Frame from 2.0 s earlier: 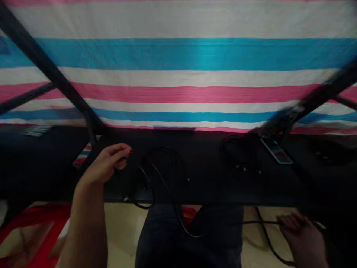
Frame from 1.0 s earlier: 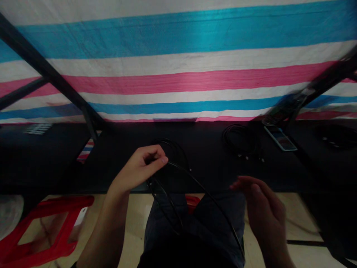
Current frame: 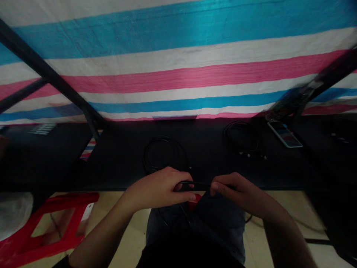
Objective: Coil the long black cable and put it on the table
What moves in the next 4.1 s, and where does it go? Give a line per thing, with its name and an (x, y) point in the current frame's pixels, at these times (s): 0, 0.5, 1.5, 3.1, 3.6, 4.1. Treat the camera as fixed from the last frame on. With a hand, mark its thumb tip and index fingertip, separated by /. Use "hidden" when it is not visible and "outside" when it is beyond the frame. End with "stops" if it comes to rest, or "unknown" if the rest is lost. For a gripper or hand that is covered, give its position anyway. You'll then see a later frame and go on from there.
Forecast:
long black cable: (198, 186) (201, 189) (192, 177) (180, 180) (173, 179) (183, 188)
left hand: (196, 198)/(194, 194) (189, 189)/(194, 189) (152, 160)/(149, 168) unknown
right hand: (209, 185)/(216, 201) (211, 186)/(226, 200) (236, 161)/(238, 174) (218, 196)/(232, 208) (214, 195)/(219, 205) (193, 187)/(191, 208)

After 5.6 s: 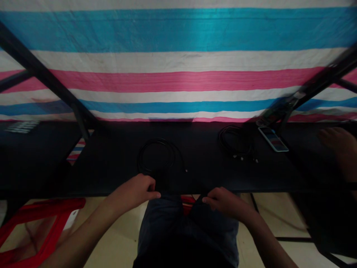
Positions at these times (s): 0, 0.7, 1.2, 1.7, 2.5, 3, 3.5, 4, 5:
long black cable: (184, 199) (182, 194) (176, 208) (204, 166) (166, 210) (176, 197) (177, 207) (189, 197) (186, 204)
right hand: (204, 199)/(212, 212) (220, 207)/(229, 215) (209, 214)/(226, 225) (235, 212)/(239, 223) (193, 191)/(190, 187) (195, 177)/(183, 175) (181, 214)/(181, 225) (189, 208)/(193, 215) (187, 211)/(201, 218)

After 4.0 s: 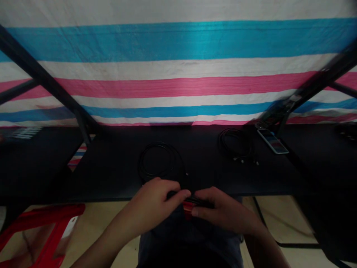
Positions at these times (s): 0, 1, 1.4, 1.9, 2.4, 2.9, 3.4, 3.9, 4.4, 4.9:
long black cable: (190, 201) (186, 207) (175, 199) (173, 172) (183, 173) (179, 176) (183, 166) (176, 143) (180, 156) (184, 169)
left hand: (188, 191)/(175, 206) (190, 213)/(186, 223) (140, 182)/(146, 185) (126, 156)/(127, 171) (140, 146)/(139, 164) (141, 163)/(139, 184) (147, 155)/(143, 180) (127, 133)/(132, 162) (150, 165)/(152, 193) (168, 186)/(167, 189)
right hand: (189, 211)/(194, 219) (187, 215)/(202, 221) (205, 201)/(211, 215) (195, 217)/(187, 209) (194, 216)/(190, 217) (208, 179)/(205, 176) (215, 175)/(210, 175) (203, 203)/(199, 217) (221, 170)/(199, 164) (226, 167)/(208, 178)

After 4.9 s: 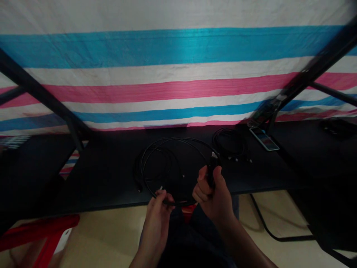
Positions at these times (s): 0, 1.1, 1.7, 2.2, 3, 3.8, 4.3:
long black cable: (178, 171) (187, 177) (228, 140) (233, 141) stops
left hand: (165, 190)/(163, 193) (169, 172)/(162, 185) (210, 138)/(207, 133) (223, 139)/(221, 129) (214, 139)/(217, 134) (215, 139)/(215, 135) (168, 143)/(168, 140)
right hand: (218, 167)/(202, 179) (208, 172)/(206, 180) (248, 144)/(243, 147) (245, 142)/(249, 141) (257, 140)/(255, 137) (259, 150)/(258, 149) (247, 159)/(246, 155)

